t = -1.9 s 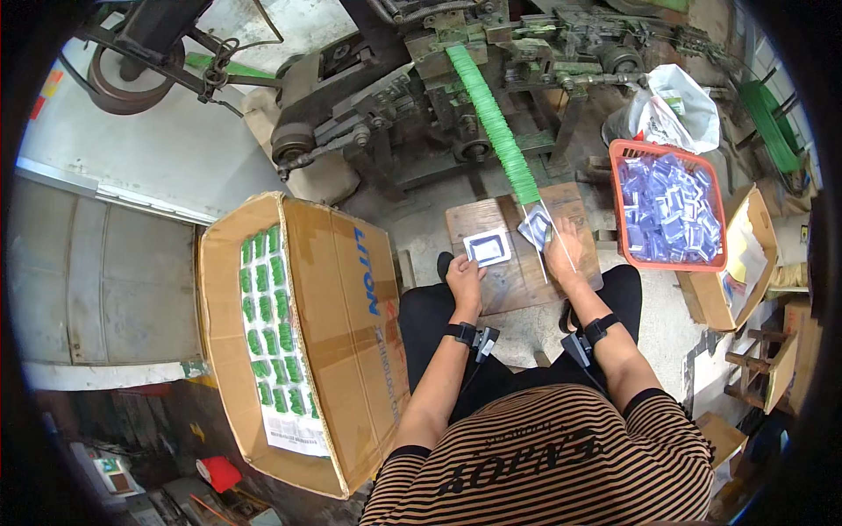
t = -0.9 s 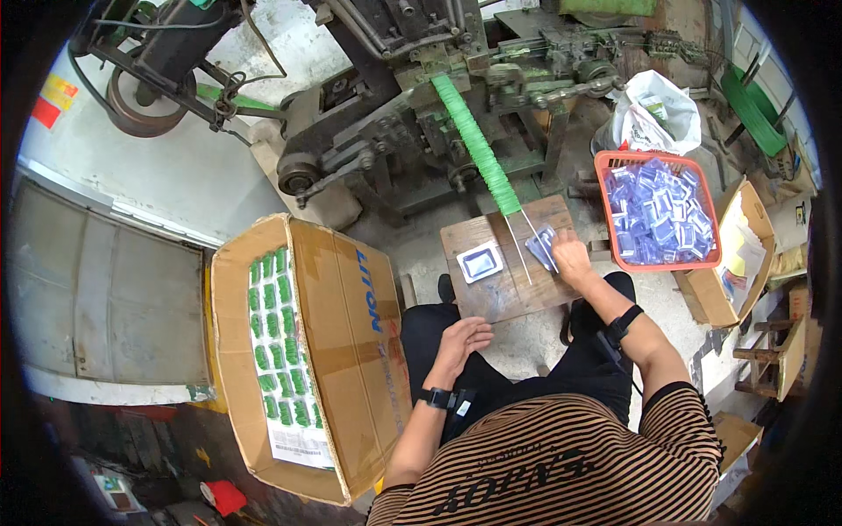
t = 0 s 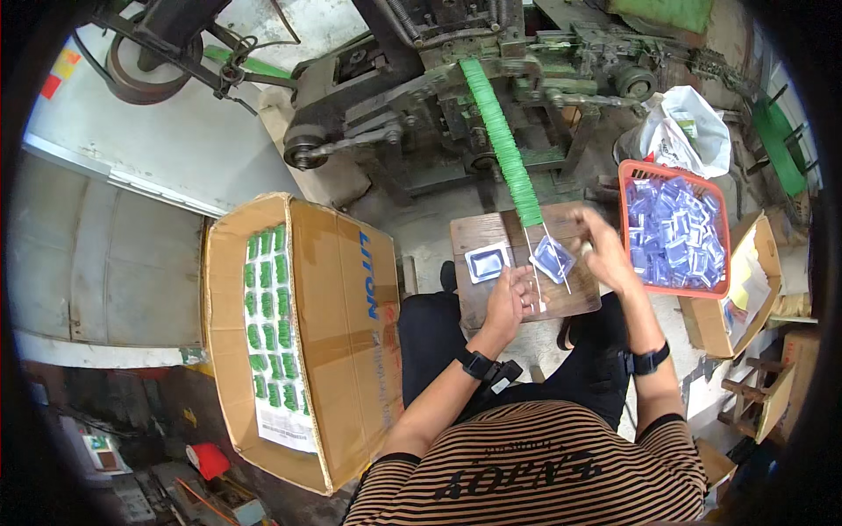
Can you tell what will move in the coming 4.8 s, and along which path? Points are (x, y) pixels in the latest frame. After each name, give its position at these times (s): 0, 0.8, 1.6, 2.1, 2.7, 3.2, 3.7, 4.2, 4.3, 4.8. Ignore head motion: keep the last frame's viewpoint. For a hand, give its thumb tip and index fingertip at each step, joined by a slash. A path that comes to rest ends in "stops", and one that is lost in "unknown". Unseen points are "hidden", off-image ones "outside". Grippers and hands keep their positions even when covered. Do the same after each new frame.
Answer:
bundle of green paper clips: (529, 210) (547, 274) (269, 424) (318, 441) (309, 451) stops
bundle of green paper clips: hidden hidden hidden hidden hidden hidden hidden hidden (510, 168) (526, 199)
left hand: (508, 267)/(533, 269) (526, 248)/(551, 251) (256, 408)/(263, 406) (301, 446)/(301, 446) (400, 466)/(404, 443) (463, 337)/(472, 330) (482, 290)/(500, 286) (480, 303)/(505, 306) (480, 298)/(511, 305) (525, 270)/(556, 276)
right hand: (583, 247)/(568, 223) (560, 263)/(552, 251) (594, 249)/(595, 234) (580, 236)/(585, 226) (578, 229)/(574, 215) (566, 250)/(564, 239) (506, 334)/(507, 336) (576, 275)/(571, 264) (587, 255)/(577, 226) (551, 189)/(531, 170)

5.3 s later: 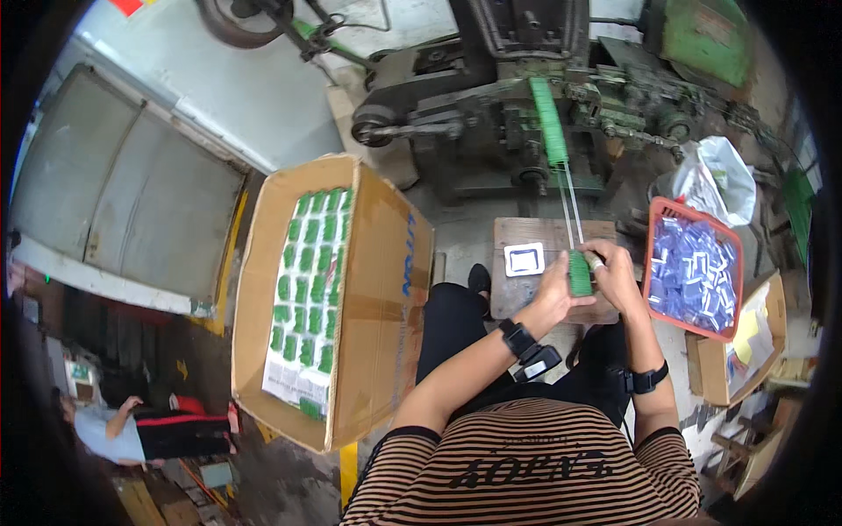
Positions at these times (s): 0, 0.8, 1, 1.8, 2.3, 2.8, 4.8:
bundle of green paper clips: (579, 272) (393, 331) (294, 348) (327, 371) (295, 402) (316, 379) (312, 385)
left hand: (561, 250)/(582, 256) (363, 304)/(391, 318) (272, 336)/(291, 337) (313, 384)/(312, 372) (273, 385)/(271, 374) (319, 397)/(305, 404) (529, 294)/(548, 299)
right hand: (589, 260)/(582, 252) (603, 299)/(602, 285) (590, 314)/(590, 297) (600, 300)/(599, 290) (605, 243)/(609, 236) (616, 256)/(617, 247) (623, 254)/(614, 230)

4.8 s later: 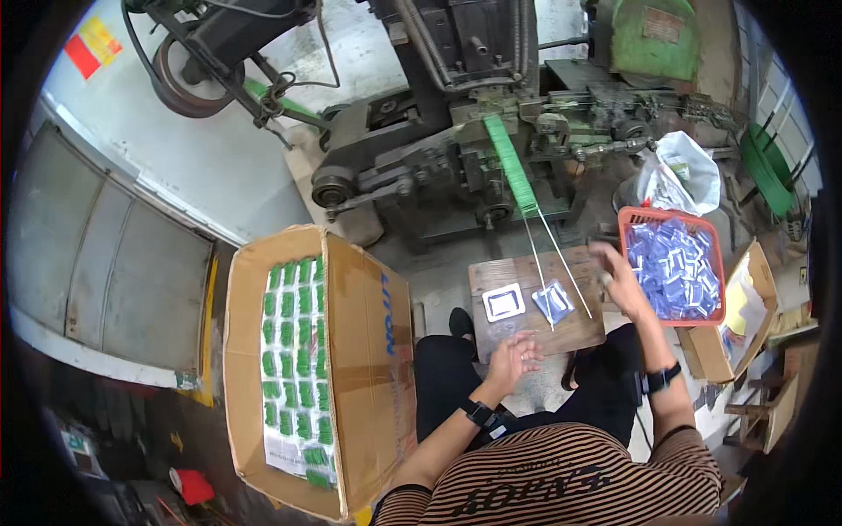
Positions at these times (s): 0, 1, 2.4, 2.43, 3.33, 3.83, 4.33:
bundle of green paper clips: (525, 201) (553, 307) (275, 427) (272, 429) (297, 449) (294, 472) (294, 472)
stack of clear bluish plastic trays: (553, 302) (553, 302) (553, 302) (553, 302) (557, 289) (561, 286) (558, 280)
left hand: (515, 333)/(535, 333) (532, 291)/(554, 290) (265, 410)/(273, 405) (258, 415)/(266, 412) (279, 454)/(283, 451) (274, 454)/(268, 447) (453, 447)/(460, 432)
right hand: (603, 276)/(590, 255) (569, 296)/(562, 292) (600, 290)/(597, 278) (599, 287)/(597, 274) (574, 281)/(585, 277) (580, 277)/(585, 272) (570, 270)/(569, 265)

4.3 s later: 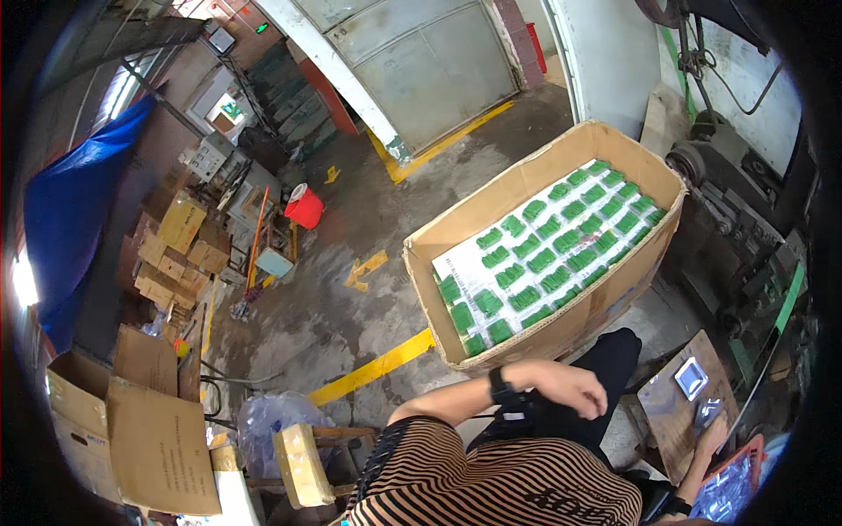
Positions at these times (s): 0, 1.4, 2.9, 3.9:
bundle of green paper clips: hidden (716, 410) (668, 456) (469, 263)
left hand: (593, 416)/(601, 413) (703, 407)/(700, 433) (692, 436)/(693, 447) (457, 250)/(459, 250)
right hand: (714, 419)/(716, 417) (754, 393)/(754, 383) (685, 471)/(697, 456) (705, 438)/(713, 433)

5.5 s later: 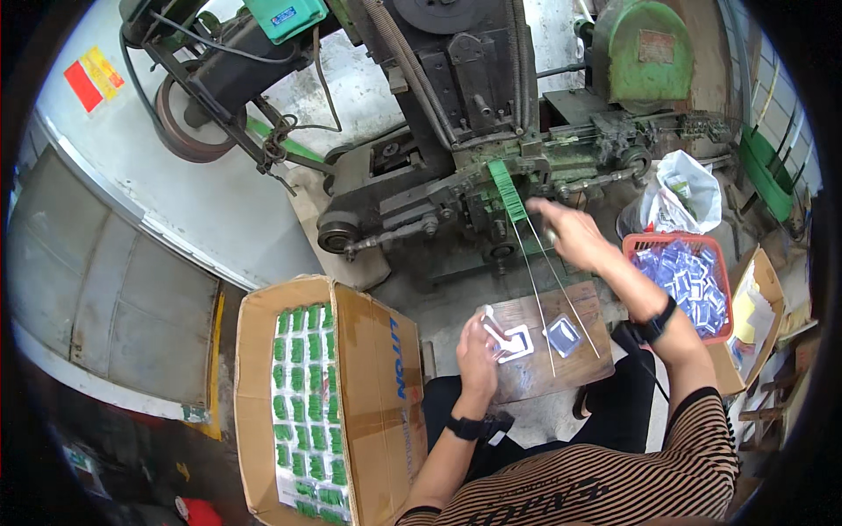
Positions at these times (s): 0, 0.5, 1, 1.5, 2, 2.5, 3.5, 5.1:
bundle of green paper clips: (507, 192) (520, 226) (529, 242) (542, 283) (572, 365) (536, 420) (287, 490) hidden
left hand: (472, 324)/(489, 313) (467, 368)/(498, 368) (482, 371)/(509, 374) (535, 359)/(559, 361) (560, 349)/(579, 344) (527, 397)/(543, 399) (273, 485)/(276, 483) (450, 425)/(446, 409)
right hand: (549, 236)/(532, 214) (529, 200)/(513, 189) (523, 194)/(508, 183) (546, 267)/(539, 260) (591, 366)/(585, 351) (640, 367)/(632, 353) (581, 403)/(575, 400) (731, 381)/(731, 379)

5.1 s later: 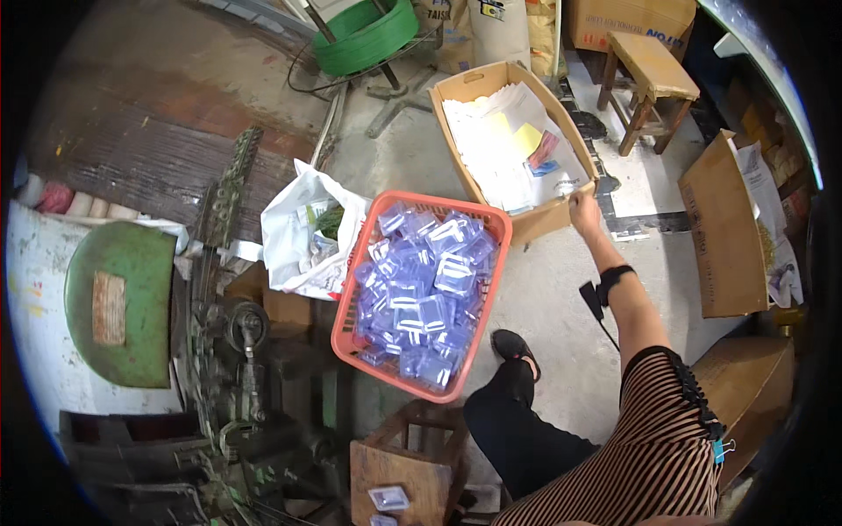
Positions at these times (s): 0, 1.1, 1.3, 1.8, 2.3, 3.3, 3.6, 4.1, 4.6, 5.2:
newspaper sheet with Samsung advert: (526, 151) (519, 166) (525, 155) (512, 144) (524, 191) (482, 393) (499, 426) (521, 447) (517, 457) (537, 405)
left hand: outside outside outside outside (422, 516)/(425, 504) (445, 439)/(426, 427) (478, 481)/(497, 453) (510, 503)/(516, 490) (489, 513)/(494, 503) (463, 525)/(456, 518)
right hand: (579, 202)/(577, 198) (512, 199)/(508, 195) (537, 173)/(536, 168) (530, 153)/(533, 148) (498, 232)/(492, 226) (515, 493)/(498, 495) (572, 489)/(574, 484) (641, 458)/(640, 454) (639, 440)/(627, 438) (672, 380)/(668, 378)

